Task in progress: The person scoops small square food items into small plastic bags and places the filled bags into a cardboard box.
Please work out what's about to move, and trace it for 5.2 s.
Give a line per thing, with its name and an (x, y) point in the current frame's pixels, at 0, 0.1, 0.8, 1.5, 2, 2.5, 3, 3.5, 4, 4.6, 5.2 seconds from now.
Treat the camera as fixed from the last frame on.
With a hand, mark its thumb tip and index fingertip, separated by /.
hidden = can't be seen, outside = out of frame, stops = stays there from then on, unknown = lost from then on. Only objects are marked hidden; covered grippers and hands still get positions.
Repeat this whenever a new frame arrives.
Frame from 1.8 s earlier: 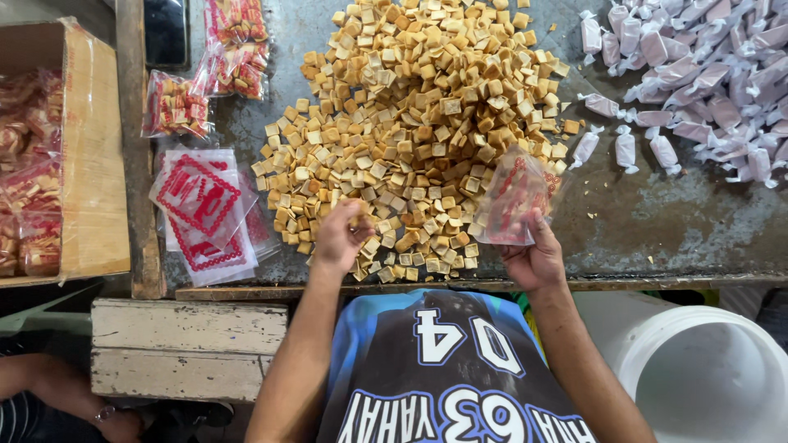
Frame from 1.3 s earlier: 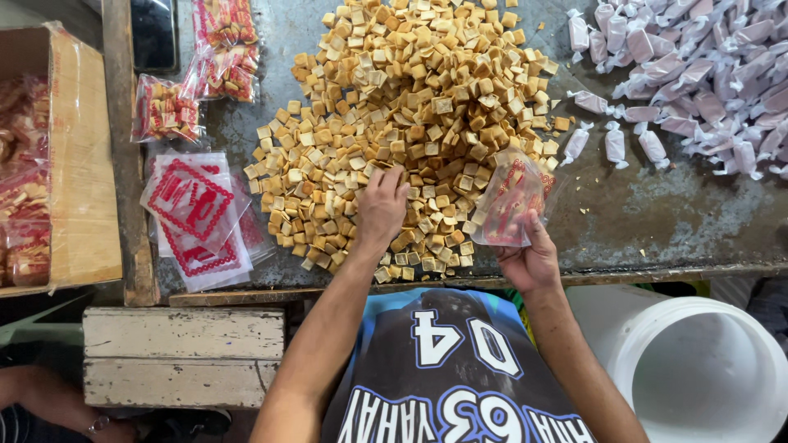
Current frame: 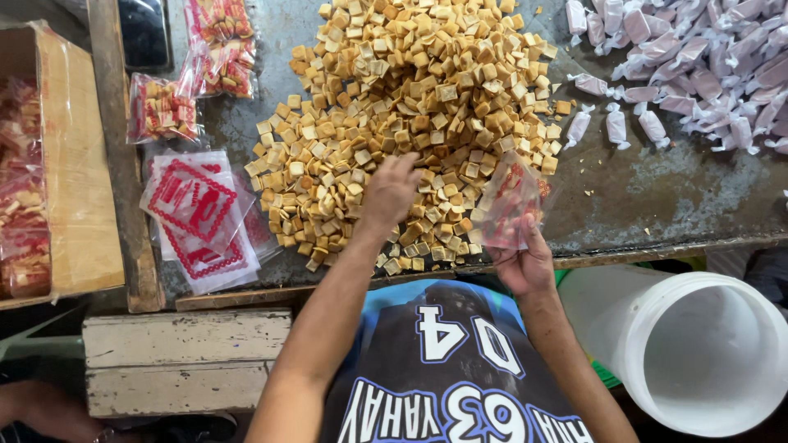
clear plastic bag with red print: (510, 206) (512, 205) (539, 203) (521, 216) (505, 215) (521, 203) (534, 201) (532, 206) (509, 207) (495, 212) (504, 218)
handful of square crackers: hidden hidden (362, 169) hidden hidden hidden (382, 202) (386, 202) (389, 203) (415, 185) hidden
left hand: (417, 176)/(419, 168) (434, 185)/(433, 175) (350, 149)/(365, 153) (382, 167)/(378, 163) (403, 167)/(402, 163) (397, 185)/(396, 180) (396, 206)/(392, 196) (391, 190)/(389, 188) (402, 204)/(394, 203) (422, 181)/(426, 165) (511, 253)/(515, 229)
right hand: (532, 220)/(519, 220) (533, 219)/(521, 219) (563, 214)/(549, 218) (538, 230)/(529, 230) (525, 231)/(512, 228) (540, 216)/(530, 217) (556, 207)/(545, 211) (552, 218)/(543, 220) (528, 221)/(519, 222) (514, 223)/(504, 224) (525, 228)/(507, 200)

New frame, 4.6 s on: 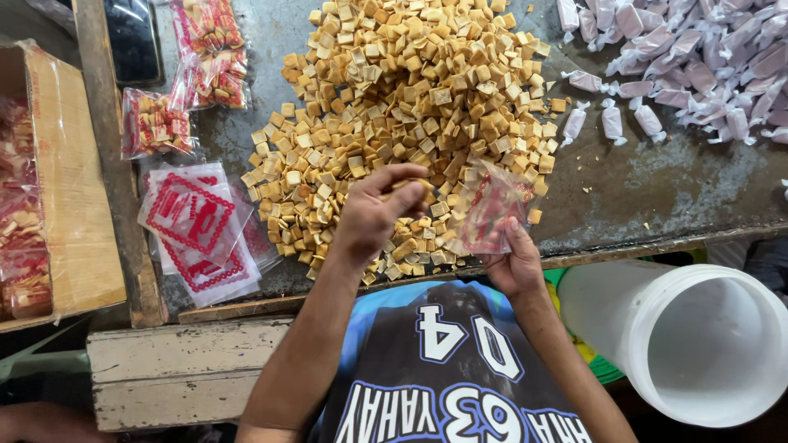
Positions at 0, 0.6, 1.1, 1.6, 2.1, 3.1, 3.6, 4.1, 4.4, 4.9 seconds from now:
clear plastic bag with red print: (492, 212) (502, 218) (547, 221) (543, 218) (535, 221) (541, 221) (567, 214) (554, 222) (543, 227) (521, 237)
handful of square crackers: hidden hidden hidden hidden hidden (384, 158) (377, 180) (367, 181) (361, 181) (357, 178)
left hand: (418, 187)/(422, 170) (510, 257)/(513, 232) (457, 136)/(447, 130) (404, 203)/(405, 197) (395, 209)/(397, 206) (405, 155)/(401, 152) (378, 165)/(377, 160) (412, 182)/(402, 177) (361, 164)/(364, 159) (384, 162)/(382, 156)
right hand: (512, 221)/(502, 223) (524, 228)/(504, 200) (579, 225)/(553, 200) (566, 222)/(542, 204) (557, 226)/(537, 211) (563, 223)/(540, 206) (591, 207)/(576, 225) (576, 219)/(555, 214) (563, 224)/(540, 214) (542, 237)/(522, 229)

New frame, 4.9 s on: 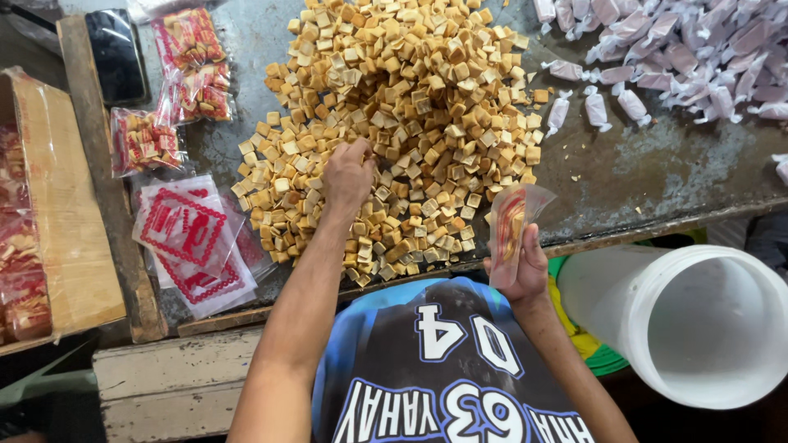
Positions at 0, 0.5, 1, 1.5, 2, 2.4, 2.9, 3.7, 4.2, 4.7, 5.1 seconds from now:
clear plastic bag with red print: (512, 230) (504, 225) (524, 214) (502, 203) (513, 216) (528, 233) (504, 220) (538, 215) (536, 213) (533, 223) (516, 230)
handful of square crackers: (345, 181) (341, 178) (372, 159) (467, 216) hidden hidden hidden hidden hidden hidden hidden
handful of square crackers: hidden hidden hidden hidden hidden hidden (377, 183) (383, 139) hidden hidden hidden
left hand: (373, 164)/(370, 158) (336, 153)/(340, 159) (398, 161)/(387, 154) (478, 227)/(482, 212) (478, 151)/(487, 140) (427, 128)/(429, 116) (373, 154)/(388, 167) (396, 144)/(386, 140) (382, 162)/(382, 156) (404, 137)/(398, 134) (373, 114)/(370, 115)
right hand: (533, 229)/(512, 221) (524, 222)/(502, 213) (559, 211)/(532, 194) (531, 197)/(494, 197) (540, 211)/(525, 193) (557, 232)/(535, 215) (535, 216)/(508, 206) (567, 206)/(547, 202) (567, 202)/(532, 191) (560, 215)/(532, 203) (545, 222)/(526, 229)

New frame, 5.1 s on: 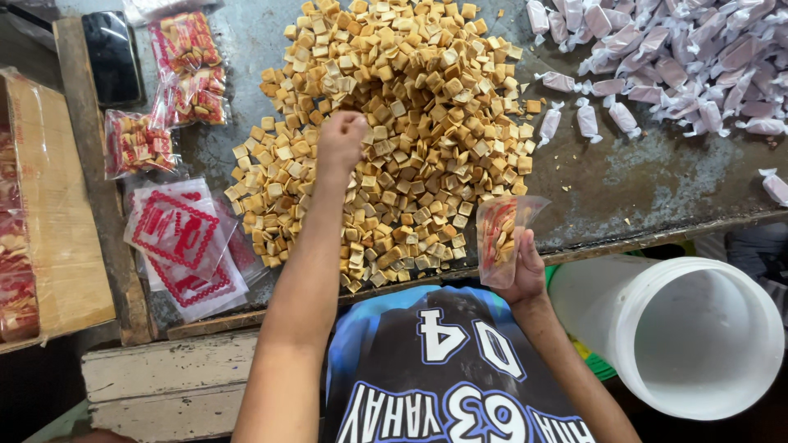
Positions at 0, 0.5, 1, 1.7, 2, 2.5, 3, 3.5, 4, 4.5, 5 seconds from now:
clear plastic bag with red print: (504, 237) (506, 239) (510, 225) (468, 205) (447, 202) (397, 213) (427, 238) (511, 244) (545, 211) (543, 210) (524, 227)
handful of square crackers: hidden (354, 134) (357, 147) (363, 168) (396, 207) (347, 214) hidden hidden hidden hidden hidden
left hand: (364, 120)/(362, 120) (358, 127)/(355, 119) (380, 126)/(377, 117) (376, 154)/(377, 145) (409, 206)/(415, 192) (358, 215)/(363, 206) (383, 256)/(408, 247) (446, 129)/(449, 107) (423, 137)/(419, 134) (393, 118)/(389, 124) (388, 122)/(384, 120)
right hand: (532, 230)/(514, 237) (533, 232)/(512, 222) (541, 222)/(517, 206) (497, 216)/(488, 205) (472, 218)/(465, 205) (446, 209)/(411, 210) (450, 238)/(419, 226) (538, 253)/(508, 227) (576, 210)/(545, 206) (573, 211)/(539, 200) (548, 235)/(522, 215)

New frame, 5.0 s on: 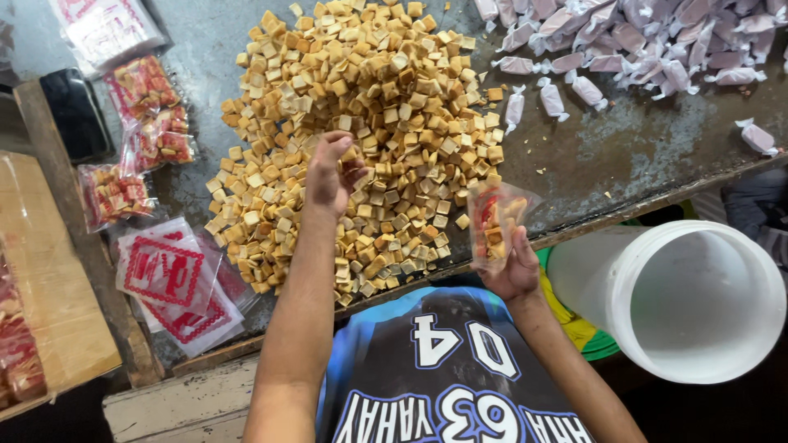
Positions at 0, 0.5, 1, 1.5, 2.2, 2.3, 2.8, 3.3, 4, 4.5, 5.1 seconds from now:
clear plastic bag with red print: (497, 221) (496, 231) (516, 216) (523, 202) (466, 206) (457, 214) (425, 234) (482, 229) (517, 198) (515, 204) (506, 218)
handful of square crackers: (351, 161) (366, 185) (379, 164) (391, 145) (423, 196) (420, 230) hidden hidden hidden hidden hidden
left hand: (348, 138)/(346, 135) (376, 170)/(378, 163) (427, 149)/(425, 136) (408, 143)/(401, 137) (425, 202)/(428, 185) (429, 240)/(427, 226) (409, 259)/(407, 237) (491, 229)/(514, 222) (385, 135)/(389, 132) (427, 123)/(426, 121) (422, 145)/(424, 136)
right hand: (523, 225)/(493, 210) (520, 241)/(488, 226) (540, 219)/(512, 208) (549, 197)/(525, 187) (497, 206)/(466, 202) (484, 210)/(450, 208) (447, 235)/(429, 217) (507, 206)/(468, 198) (550, 200)/(510, 189) (548, 206)/(507, 193) (536, 227)/(502, 210)

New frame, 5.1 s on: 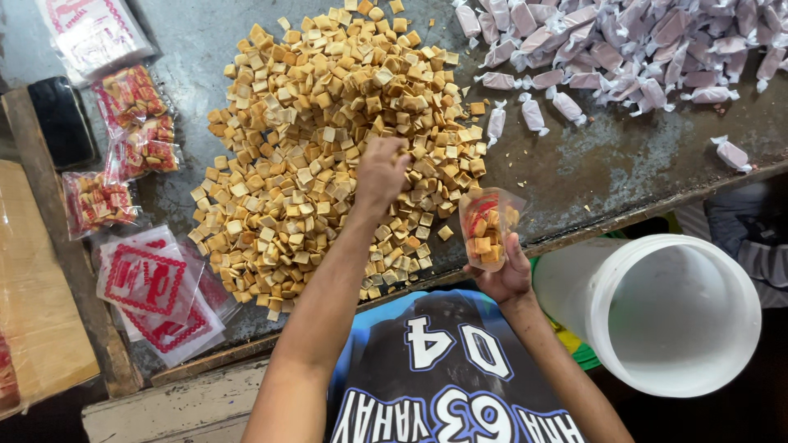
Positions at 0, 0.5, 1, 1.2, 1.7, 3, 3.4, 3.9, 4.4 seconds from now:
clear plastic bag with red print: (488, 226) (505, 222) (522, 213) (528, 214) (497, 211) (487, 223) (562, 202) (548, 197) (539, 206)
handful of square crackers: hidden hidden (418, 147) (413, 145) (398, 142) hidden hidden hidden hidden
left hand: (405, 153)/(408, 145) (443, 146)/(442, 133) (420, 125)/(423, 122) (441, 141)/(434, 133) (401, 130)/(397, 128) (400, 181)/(403, 171) (484, 171)/(481, 161) (413, 182)/(415, 171) (477, 201)/(468, 195)
right hand: (517, 236)/(483, 218) (531, 234)/(501, 215) (549, 219)/(517, 204) (557, 218)/(521, 205) (523, 219)/(504, 197) (521, 239)/(481, 220) (584, 229)/(549, 205) (573, 219)/(541, 200) (563, 228)/(533, 207)

